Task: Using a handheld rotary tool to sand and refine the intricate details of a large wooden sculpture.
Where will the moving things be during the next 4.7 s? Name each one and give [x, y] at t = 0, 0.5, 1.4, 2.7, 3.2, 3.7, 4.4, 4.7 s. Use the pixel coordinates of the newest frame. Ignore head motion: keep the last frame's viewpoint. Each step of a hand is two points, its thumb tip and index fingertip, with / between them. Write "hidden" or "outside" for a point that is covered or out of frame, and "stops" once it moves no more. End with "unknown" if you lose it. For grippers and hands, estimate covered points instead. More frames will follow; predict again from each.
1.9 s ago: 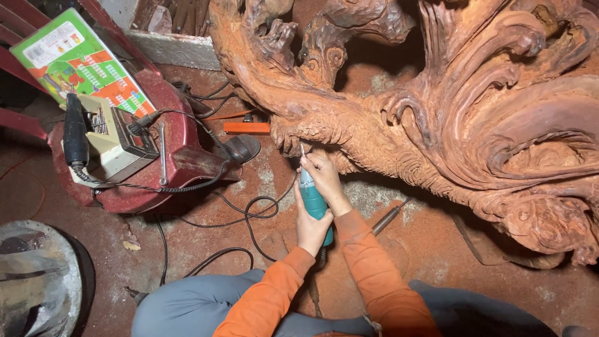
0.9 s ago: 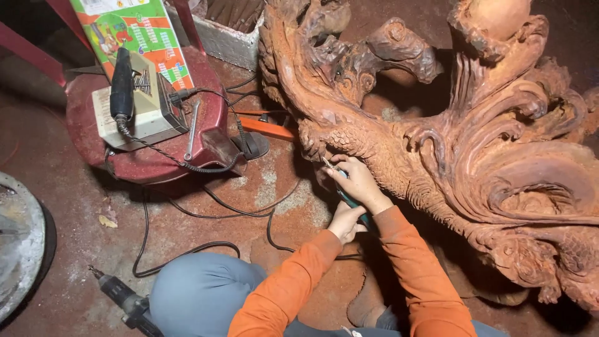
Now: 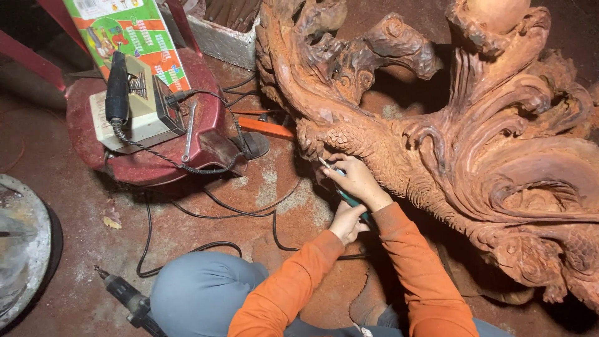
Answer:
teal rotary tool: [351, 199] [349, 199] [351, 201] [350, 203] [347, 204] [344, 212] [282, 193] [279, 188]
left hand: [376, 203]/[363, 193] [362, 204]/[361, 194] [366, 205]/[363, 196] [372, 209]/[361, 199] [366, 212]/[355, 200] [360, 219]/[348, 206] [293, 210]/[282, 180] [288, 205]/[281, 174]
right hand: [325, 173]/[333, 176] [319, 174]/[325, 173] [321, 176]/[321, 170] [323, 175]/[331, 180] [321, 173]/[329, 178] [320, 178]/[328, 183] [309, 159]/[305, 160] [309, 159]/[305, 158]

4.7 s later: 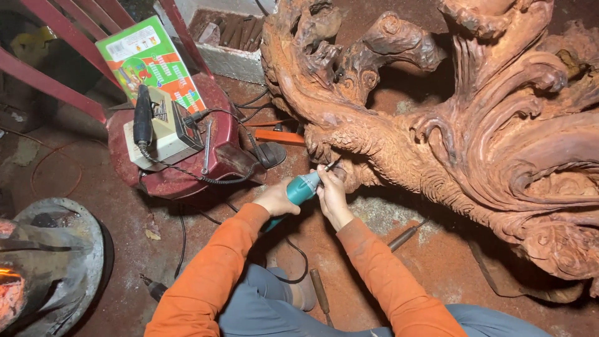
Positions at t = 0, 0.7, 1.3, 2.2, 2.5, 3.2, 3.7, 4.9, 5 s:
teal rotary tool: [293, 197] [291, 193] [296, 191] [287, 191] [287, 190] [298, 202] [319, 213] [311, 209] [312, 209]
left hand: [301, 213]/[295, 183] [296, 210]/[291, 184] [300, 211]/[294, 181] [290, 208]/[287, 182] [288, 207]/[285, 179] [306, 216]/[294, 193] [332, 219]/[317, 206] [322, 218]/[308, 206] [321, 219]/[308, 206]

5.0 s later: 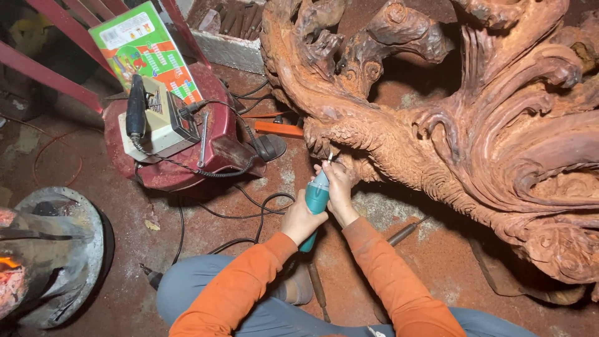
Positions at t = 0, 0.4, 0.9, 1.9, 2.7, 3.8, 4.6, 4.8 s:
teal rotary tool: [314, 205] [314, 206] [344, 208] [359, 200] [311, 198] [293, 178] stops
left hand: [324, 215]/[310, 201] [326, 216]/[311, 201] [364, 210]/[346, 198] [385, 204]/[368, 191] [323, 211]/[314, 190] [291, 195]/[290, 174] stops
right hand: [327, 161]/[321, 169] [324, 163]/[319, 170] [321, 174]/[330, 175] [333, 174]/[342, 173] [329, 160]/[326, 166] [319, 159]/[315, 161] stops

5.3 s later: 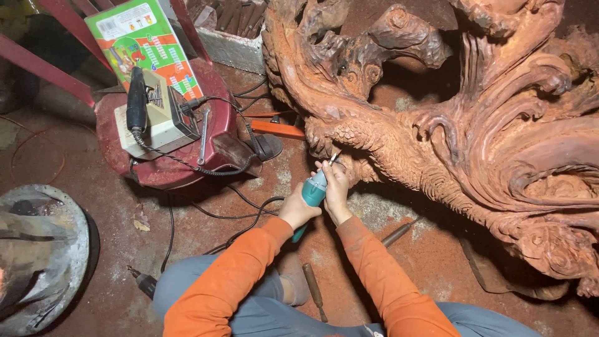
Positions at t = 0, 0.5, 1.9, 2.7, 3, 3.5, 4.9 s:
teal rotary tool: [310, 199] [311, 199] [331, 205] [333, 205] [326, 212] stops
left hand: [320, 211]/[309, 193] [322, 209]/[311, 193] [344, 211]/[337, 191] [353, 211]/[337, 192] [346, 219]/[329, 197] [339, 215]/[322, 199] [342, 213]/[324, 201]
right hand: [326, 162]/[321, 166] [324, 160]/[322, 159] [315, 174]/[323, 176] [315, 174]/[323, 175] [320, 170]/[323, 177] [311, 168]/[316, 177] [311, 167]/[317, 178]

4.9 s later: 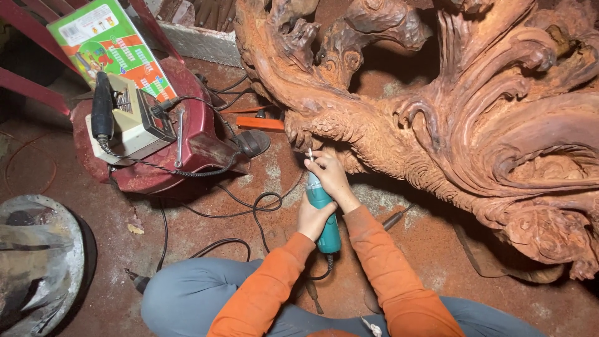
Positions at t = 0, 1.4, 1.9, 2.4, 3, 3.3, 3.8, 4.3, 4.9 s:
teal rotary tool: [321, 204] [321, 202] [318, 202] [315, 205] [319, 204] [333, 203] stops
left hand: [339, 205]/[321, 193] [338, 204]/[321, 191] [336, 206]/[319, 192] [332, 209]/[318, 194] [333, 210]/[322, 191] [350, 203]/[338, 189] [355, 199]/[339, 185] stops

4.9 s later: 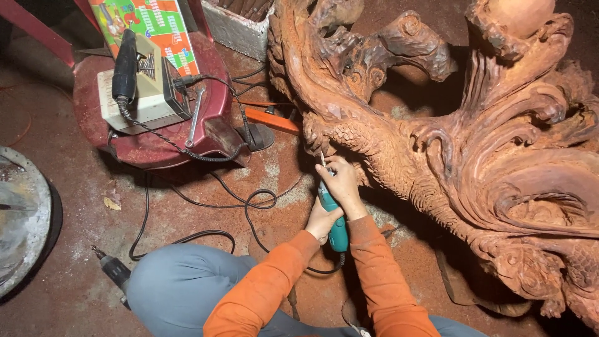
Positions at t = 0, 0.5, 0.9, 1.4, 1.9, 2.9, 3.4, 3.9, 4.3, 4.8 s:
teal rotary tool: [331, 206] [331, 205] [326, 201] [327, 199] [333, 197] [332, 198] [331, 200] [315, 210] [307, 205] [309, 202]
left hand: [351, 208]/[334, 192] [349, 209]/[334, 192] [340, 207]/[326, 190] [342, 205]/[325, 186] [348, 197]/[333, 185] [347, 197]/[334, 187] [345, 199]/[331, 188] [334, 213]/[317, 198] [327, 207]/[312, 189] [326, 204]/[314, 193]
right hand: [317, 166]/[324, 172] [322, 164]/[326, 173] [324, 157]/[326, 167] [323, 159]/[325, 166] [322, 160]/[327, 161] [319, 160]/[326, 164] [320, 160]/[326, 163] [307, 169]/[308, 177] [305, 164]/[310, 171] [308, 160]/[310, 171]

